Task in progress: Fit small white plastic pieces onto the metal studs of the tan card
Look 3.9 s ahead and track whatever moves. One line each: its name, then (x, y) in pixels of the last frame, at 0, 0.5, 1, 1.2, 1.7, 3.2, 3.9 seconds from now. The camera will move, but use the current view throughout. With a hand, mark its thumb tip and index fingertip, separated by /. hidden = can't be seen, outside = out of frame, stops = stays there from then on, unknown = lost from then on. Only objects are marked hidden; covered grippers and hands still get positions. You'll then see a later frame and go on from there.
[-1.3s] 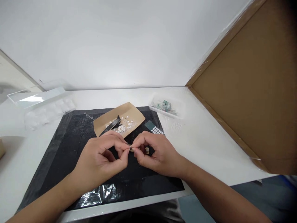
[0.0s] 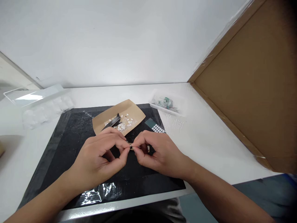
small metal stud piece: (131, 147) (130, 146) (128, 145) (128, 146) (128, 146) (131, 143) (133, 155)
left hand: (126, 148)/(129, 152) (125, 149)/(126, 154) (124, 149)/(125, 155) (123, 149)/(125, 155) (122, 151)/(126, 154) (127, 145)/(132, 142) (128, 158)/(128, 162)
right hand: (135, 151)/(136, 151) (135, 151)/(136, 154) (134, 153)/(134, 153) (133, 152)/(133, 151) (131, 148)/(130, 149) (133, 142)/(132, 145) (134, 151)/(134, 156)

